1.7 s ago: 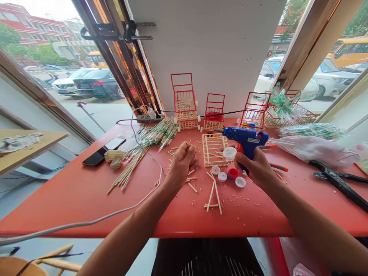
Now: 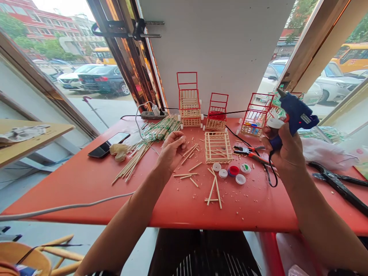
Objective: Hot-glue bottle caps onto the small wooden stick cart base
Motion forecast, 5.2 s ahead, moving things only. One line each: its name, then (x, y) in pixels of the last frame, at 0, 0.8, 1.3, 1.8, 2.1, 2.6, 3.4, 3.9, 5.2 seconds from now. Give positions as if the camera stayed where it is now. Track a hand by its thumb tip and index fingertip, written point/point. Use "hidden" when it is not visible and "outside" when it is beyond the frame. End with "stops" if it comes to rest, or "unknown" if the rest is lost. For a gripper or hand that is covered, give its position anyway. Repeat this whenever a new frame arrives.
blue hot glue gun: (297, 113) (293, 114) (259, 129) (252, 133) (255, 130) (255, 130) (253, 132) (242, 140) (241, 144)
white bottle cap: (275, 123) (272, 123) (242, 141) (236, 145) (240, 141) (240, 142) (236, 144) (226, 150) (222, 151)
left hand: (190, 137)/(182, 136) (185, 129)/(181, 135) (219, 153)/(217, 134) (229, 156)/(220, 156) (199, 141)/(192, 151) (232, 161)/(232, 144) (219, 150)/(215, 138) (231, 154)/(228, 146) (228, 158)/(224, 146)
right hand: (277, 123)/(280, 120) (276, 122)/(276, 124) (245, 140)/(249, 142) (239, 144)/(240, 142) (244, 140)/(246, 142) (245, 140)/(247, 146) (240, 144)/(240, 142) (229, 151)/(232, 151) (225, 153)/(233, 161)

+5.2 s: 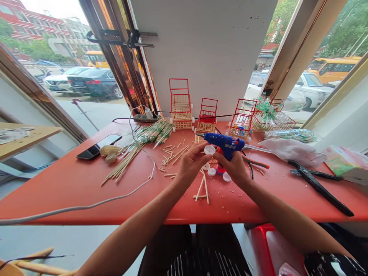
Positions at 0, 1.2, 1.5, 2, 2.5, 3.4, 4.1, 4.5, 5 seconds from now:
blue hot glue gun: (226, 143) (226, 142) (231, 145) (225, 149) stops
white bottle cap: (209, 150) (194, 145) stops
left hand: (214, 155)/(211, 145) (198, 151)/(195, 142) (197, 150)/(195, 142) (193, 146)/(194, 140) stops
right hand: (212, 151)/(220, 159) (217, 147)/(220, 157) (219, 150)/(219, 155) (216, 157)/(216, 159) stops

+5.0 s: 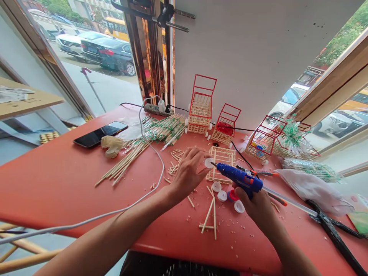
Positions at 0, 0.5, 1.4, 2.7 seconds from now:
right hand: (234, 186)/(232, 187) (233, 186)/(230, 183) (235, 186)/(232, 189) (233, 186)/(238, 194)

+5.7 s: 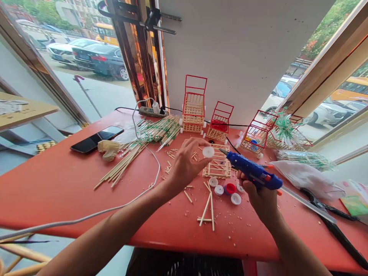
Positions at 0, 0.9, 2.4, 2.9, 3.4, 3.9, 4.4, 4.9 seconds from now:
blue hot glue gun: hidden (235, 173) (232, 174) (234, 173) (235, 172) (237, 171) (243, 169) (243, 170)
white bottle cap: (208, 152) (203, 159) (204, 161) (203, 161) (203, 161) (203, 160) (203, 154) (204, 155)
left hand: (209, 155)/(209, 148) (203, 162)/(206, 156) (204, 163)/(206, 158) (203, 162)/(205, 158) (203, 162)/(204, 157) (205, 164)/(205, 156) (207, 160)/(204, 151) (204, 158)/(206, 150)

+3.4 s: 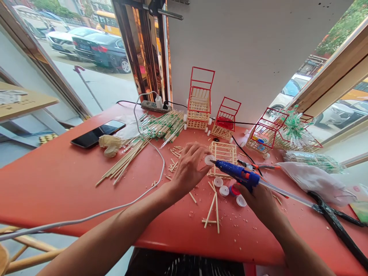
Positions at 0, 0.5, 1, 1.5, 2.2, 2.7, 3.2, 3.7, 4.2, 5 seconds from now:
blue hot glue gun: (243, 173) (245, 172) (252, 171) (252, 171) (249, 170) (248, 172) stops
left hand: (209, 161)/(211, 157) (210, 163)/(211, 155) (214, 160)/(210, 150) (212, 157)/(213, 149) (213, 159)/(214, 151) (213, 159)/(214, 151) (213, 159)/(214, 151) (215, 161)/(214, 152) (213, 159)/(213, 151) (213, 163)/(212, 156)

